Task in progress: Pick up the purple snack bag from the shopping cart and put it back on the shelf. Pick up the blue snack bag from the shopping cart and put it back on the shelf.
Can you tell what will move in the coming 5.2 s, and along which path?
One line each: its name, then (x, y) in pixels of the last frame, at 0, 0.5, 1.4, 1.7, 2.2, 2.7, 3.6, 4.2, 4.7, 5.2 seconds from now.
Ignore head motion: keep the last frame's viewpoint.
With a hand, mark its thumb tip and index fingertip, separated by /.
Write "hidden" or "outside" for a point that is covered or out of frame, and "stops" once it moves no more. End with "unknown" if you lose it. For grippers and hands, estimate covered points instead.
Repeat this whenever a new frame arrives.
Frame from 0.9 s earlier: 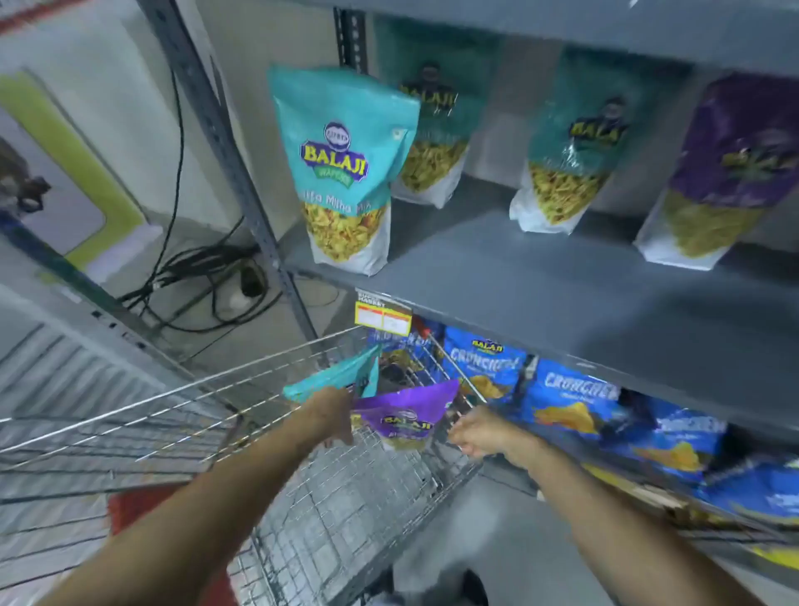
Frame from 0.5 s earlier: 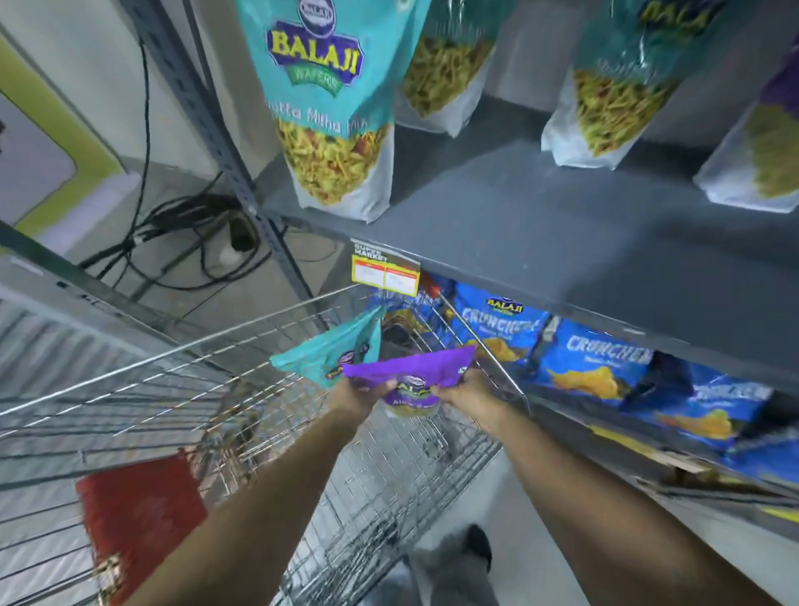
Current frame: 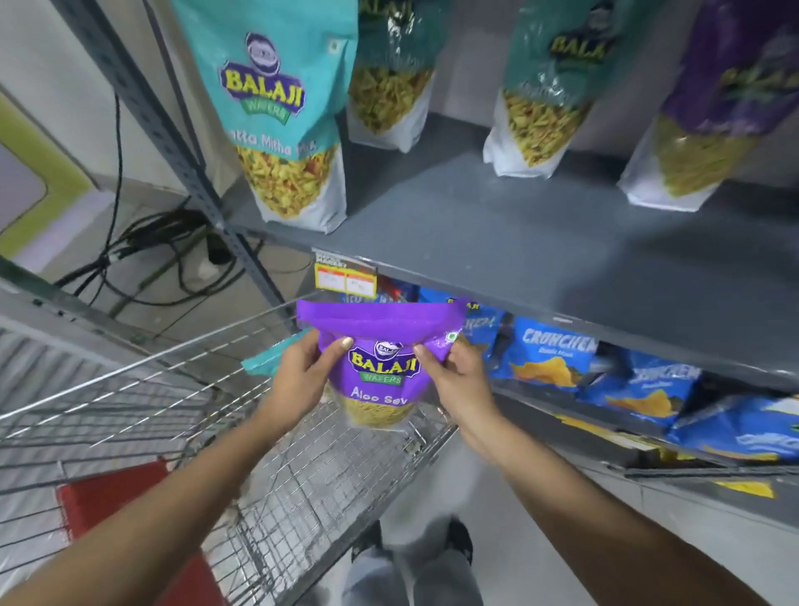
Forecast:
purple Balaji Aloo Sev snack bag: (381, 362) (585, 214) (689, 194) (733, 227) stops
teal Balaji Khatta Mitha snack bag: (272, 360) (272, 360) (272, 360) (272, 360) (272, 360) (311, 355) (558, 114) (555, 123) (520, 149) (517, 151)
left hand: (346, 343)/(351, 346) (646, 141)/(651, 146) (744, 166)/(711, 151) (448, 318)/(446, 322) (291, 394)/(273, 390) (283, 342)/(285, 353) (521, 60)/(487, 106) (503, 158)/(494, 138) (458, 231)/(461, 208) (458, 234)/(457, 213)
right hand: (415, 350)/(415, 352) outside outside (587, 308)/(606, 298) (348, 358)/(361, 333) (348, 336)/(343, 328) (616, 97)/(615, 86) (559, 197)/(576, 165) (499, 254)/(523, 212) (495, 256)/(520, 213)

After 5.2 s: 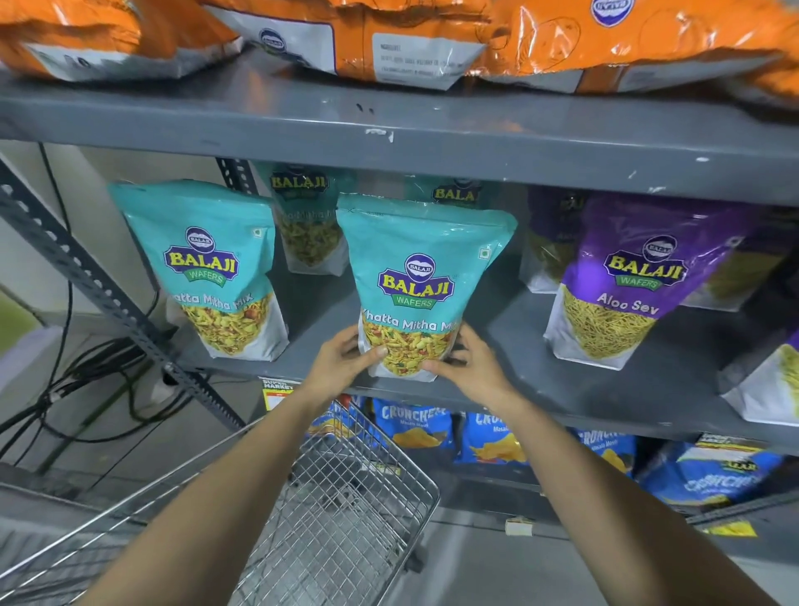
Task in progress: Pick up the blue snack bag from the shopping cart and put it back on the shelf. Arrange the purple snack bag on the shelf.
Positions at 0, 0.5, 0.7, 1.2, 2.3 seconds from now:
purple Balaji Aloo Sev snack bag: (637, 277) (637, 277) (637, 277) (592, 276) (583, 301)
left hand: (386, 351)/(384, 330) (448, 380)/(436, 386) (509, 363)/(503, 368) (591, 351)/(558, 341) (604, 390)/(564, 373)
right hand: (420, 364)/(437, 322) (523, 385)/(531, 370) (595, 390)/(606, 391) (613, 366)/(627, 328) (626, 400)/(636, 355)

